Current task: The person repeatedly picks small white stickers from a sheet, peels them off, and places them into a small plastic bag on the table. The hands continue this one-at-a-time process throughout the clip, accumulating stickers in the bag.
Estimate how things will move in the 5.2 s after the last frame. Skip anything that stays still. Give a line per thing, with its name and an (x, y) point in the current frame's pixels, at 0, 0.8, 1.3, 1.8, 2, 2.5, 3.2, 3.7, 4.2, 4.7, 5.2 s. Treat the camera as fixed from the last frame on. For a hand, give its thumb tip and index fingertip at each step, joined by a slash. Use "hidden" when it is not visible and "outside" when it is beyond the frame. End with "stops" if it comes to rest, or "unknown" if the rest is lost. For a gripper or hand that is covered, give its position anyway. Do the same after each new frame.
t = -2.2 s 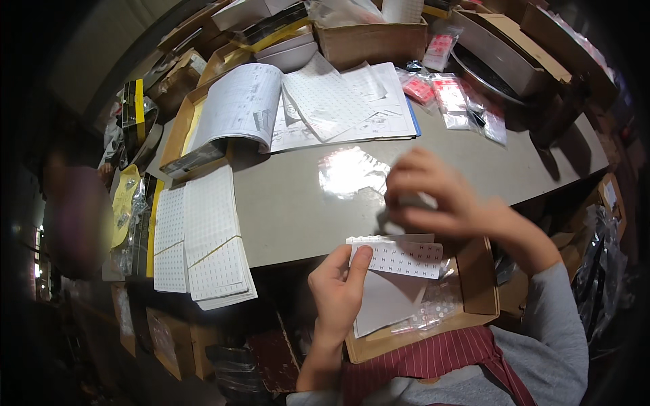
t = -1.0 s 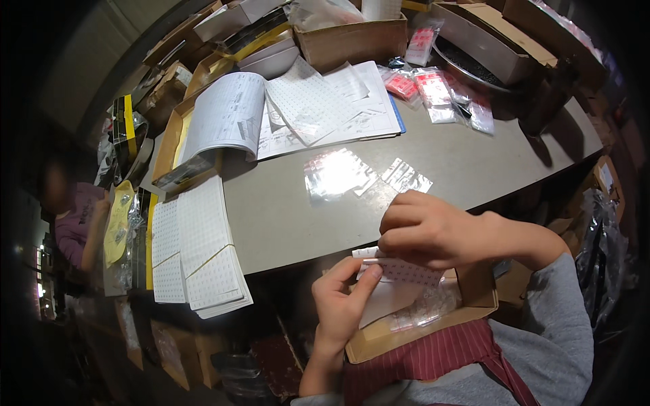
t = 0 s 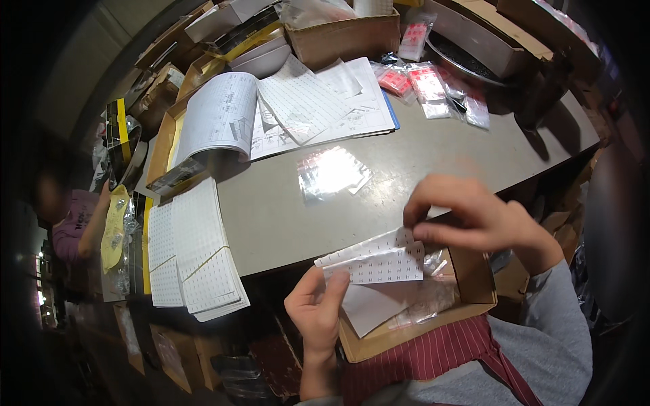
white sticker sheet printed H: (378, 268) (364, 246) (365, 248) (365, 248) (367, 251) (393, 262) (400, 265) (388, 271) (388, 273) (366, 267) (352, 253)
white sticker sheet printed I: (370, 248) (354, 230) (357, 230) (355, 231) (356, 234) (368, 255) (395, 240) (381, 247) (380, 249) (357, 247) (344, 236)
small clear zip bag: hidden (340, 171) (366, 164) (377, 163) (382, 163) (396, 161) (398, 159) (424, 187) (432, 224) hidden hidden
small clear zip bag: hidden hidden hidden (335, 171) (365, 165) (369, 167) (369, 167) (369, 167) (368, 168) (414, 227) hidden
left hand: (342, 274)/(340, 261) (327, 253)/(328, 254) (332, 254)/(331, 255) (333, 253)/(333, 254) (335, 256)/(335, 257) (372, 271)/(371, 267) (371, 266)/(371, 256) (350, 271)/(352, 258) (348, 275)/(351, 262) (328, 275)/(327, 262) (315, 260)/(320, 260)
right hand: (422, 235)/(414, 220) (378, 186)/(370, 178) (386, 164)/(389, 143) (364, 172)/(357, 164) (385, 162)/(377, 150) (403, 244)/(386, 228) (416, 168)/(411, 157) (424, 173)/(429, 160) (385, 163)/(379, 150) (401, 226)/(397, 203) (402, 237)/(389, 222)

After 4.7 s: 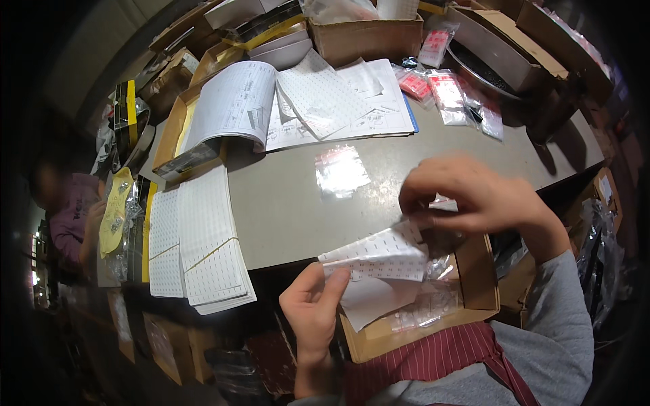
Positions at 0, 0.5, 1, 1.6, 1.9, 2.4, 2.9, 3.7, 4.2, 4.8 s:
white sticker sheet printed H: (382, 266) (368, 252) (364, 247) (373, 251) (386, 255) (403, 260) (404, 263) (380, 262) (388, 257) (388, 247)
white sticker sheet printed I: (374, 246) (362, 234) (357, 229) (368, 231) (380, 234) (394, 243) (397, 241) (372, 238) (388, 244) (370, 237)
small clear zip bag: hidden hidden (346, 174) (378, 178) (386, 181) (387, 171) (387, 171) (387, 171) hidden hidden
left hand: (343, 272)/(342, 259) (330, 256)/(334, 256) (327, 252)/(332, 252) (338, 255)/(342, 251) (351, 260)/(355, 250) (370, 270)/(370, 261) (372, 267)/(369, 268) (335, 269)/(337, 260) (354, 263)/(359, 259) (368, 252)/(366, 247)
right hand: (422, 227)/(418, 204) (419, 238)/(409, 223) (413, 217)/(400, 202) (405, 174)/(403, 166) (406, 185)/(403, 181) (392, 219)/(390, 195) (407, 207)/(399, 190) (425, 225)/(417, 198) (419, 254)/(414, 238) (420, 232)/(410, 216)

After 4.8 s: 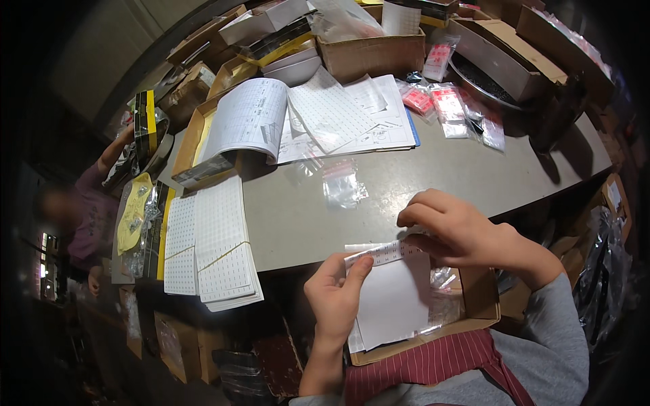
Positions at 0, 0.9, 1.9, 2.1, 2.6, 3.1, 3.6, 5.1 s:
white sticker sheet printed H: (386, 255) (388, 250) (390, 253) (392, 248) (380, 252) (377, 252) (376, 252) (408, 260)
white sticker sheet printed I: (370, 246) (365, 244) (368, 244) (365, 244) (355, 245) (345, 247) hidden (397, 245)
small clear zip bag: hidden (341, 185) (402, 174) (413, 177) (442, 187) stops
left hand: (368, 260)/(367, 255) (365, 254)/(361, 250) (361, 258)/(361, 250) (362, 256)/(361, 251) (357, 256)/(355, 257) (343, 256)/(342, 255) (347, 256)/(346, 258) (371, 272)/(373, 261)
right hand: (416, 241)/(407, 226) (346, 181)/(345, 172) (393, 165)/(392, 151) (418, 183)/(415, 163) (419, 252)/(411, 238) (377, 173)/(378, 166) (390, 184)/(387, 176) (405, 183)/(396, 164)

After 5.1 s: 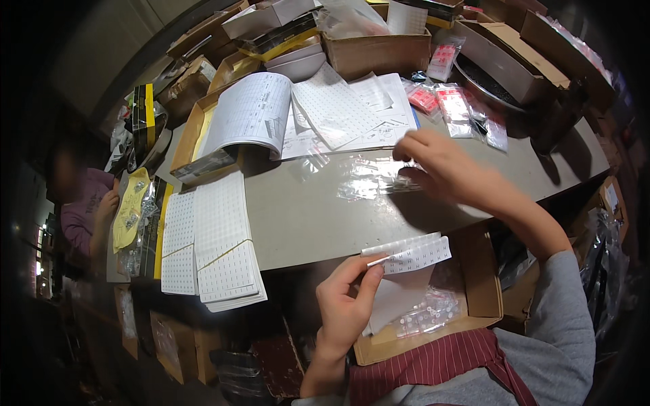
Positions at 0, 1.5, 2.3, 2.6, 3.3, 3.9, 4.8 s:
white sticker sheet printed H: (413, 258) (431, 285) (428, 280) (434, 308) (424, 276) (411, 270) (405, 275)
white sticker sheet printed I: (402, 244) (411, 261) (410, 255) (405, 260) (398, 254) (403, 249) (395, 254)
left hand: (376, 271)/(379, 260) (383, 282)/(389, 265) (388, 281)/(389, 270) (393, 291)/(401, 274) (387, 271)/(389, 260) (371, 265)/(372, 254) unknown
right hand: (410, 182)/(402, 163) (447, 260)/(427, 252) (443, 257)/(432, 240) (439, 257)/(433, 243) (442, 261)/(436, 247) (465, 188)/(461, 181) (444, 180)/(441, 165)

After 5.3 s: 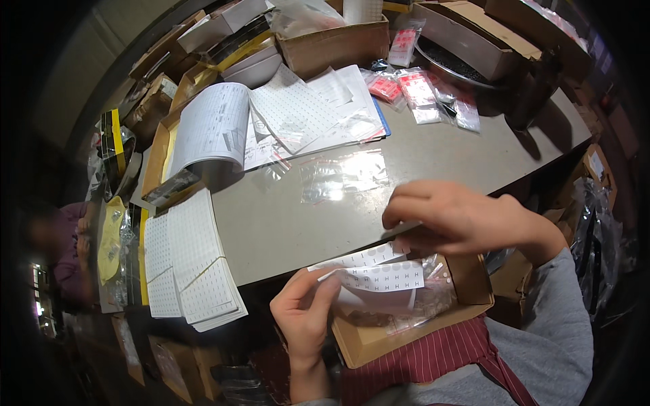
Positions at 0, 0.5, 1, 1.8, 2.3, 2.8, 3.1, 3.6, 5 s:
white sticker sheet printed H: (380, 278) (377, 273) (363, 269) (364, 276) (375, 278) (385, 275) (398, 275) (394, 266) (398, 272)
white sticker sheet printed I: (366, 258) (357, 253) (351, 248) (352, 255) (365, 258) (374, 254) (377, 259) (382, 249) (373, 259)
small clear zip bag: hidden (369, 169) (365, 169) (368, 150) (398, 164) (396, 165) (396, 165) (396, 165) hidden
left hand: (334, 279)/(334, 266) (334, 272)/(335, 261) (321, 273)/(321, 261) (320, 279)/(320, 265) (331, 278)/(331, 264) (342, 279)/(343, 265) (359, 281)/(360, 269) (356, 271)/(356, 261) (361, 278)/(363, 265)
right hand: (417, 243)/(400, 220) (411, 252)/(399, 241) (387, 168)/(387, 158) (389, 146)/(389, 145) (415, 160)/(406, 144) (427, 183)/(431, 164) (424, 250)/(411, 227) (408, 221)/(404, 208) (403, 254)/(393, 240)

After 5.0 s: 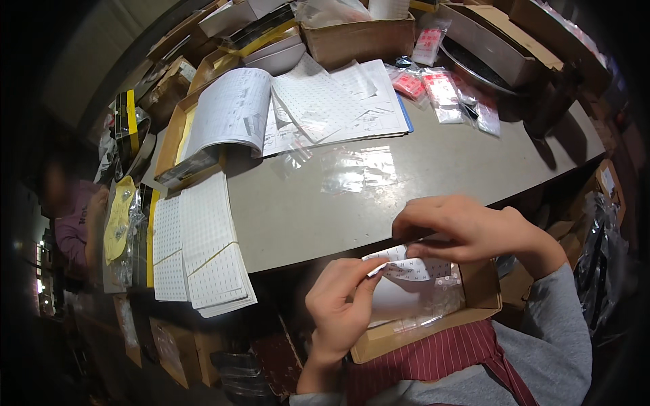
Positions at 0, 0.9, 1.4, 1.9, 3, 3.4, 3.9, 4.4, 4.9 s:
white sticker sheet printed H: (411, 269) (406, 260) (407, 263) (408, 260) (388, 269) (394, 260) (399, 256) (409, 269) (414, 268)
white sticker sheet printed I: (388, 255) (403, 241) (404, 244) (403, 239) (397, 235) (394, 233) (398, 230) (409, 244) (416, 243)
small clear zip bag: (378, 165) (371, 162) hidden hidden (426, 152) stops
small clear zip bag: hidden hidden hidden (333, 159) (333, 159) (325, 161) (331, 152) (362, 181) (361, 184)
left hand: (374, 273)/(377, 260) (367, 263)/(369, 252) (370, 269)/(372, 257) (368, 267)/(372, 253) (354, 264)/(359, 249) (349, 261)/(354, 247) (353, 262)/(357, 247) (367, 269)/(372, 257) (373, 269)/(377, 257)
right hand: (418, 251)/(409, 237) (394, 164)/(395, 153) (364, 171)/(359, 161) (398, 195)/(394, 173) (395, 255)/(381, 246) (343, 187)/(314, 156) (355, 161)/(313, 147) (418, 192)/(377, 172) (391, 194)/(378, 172)

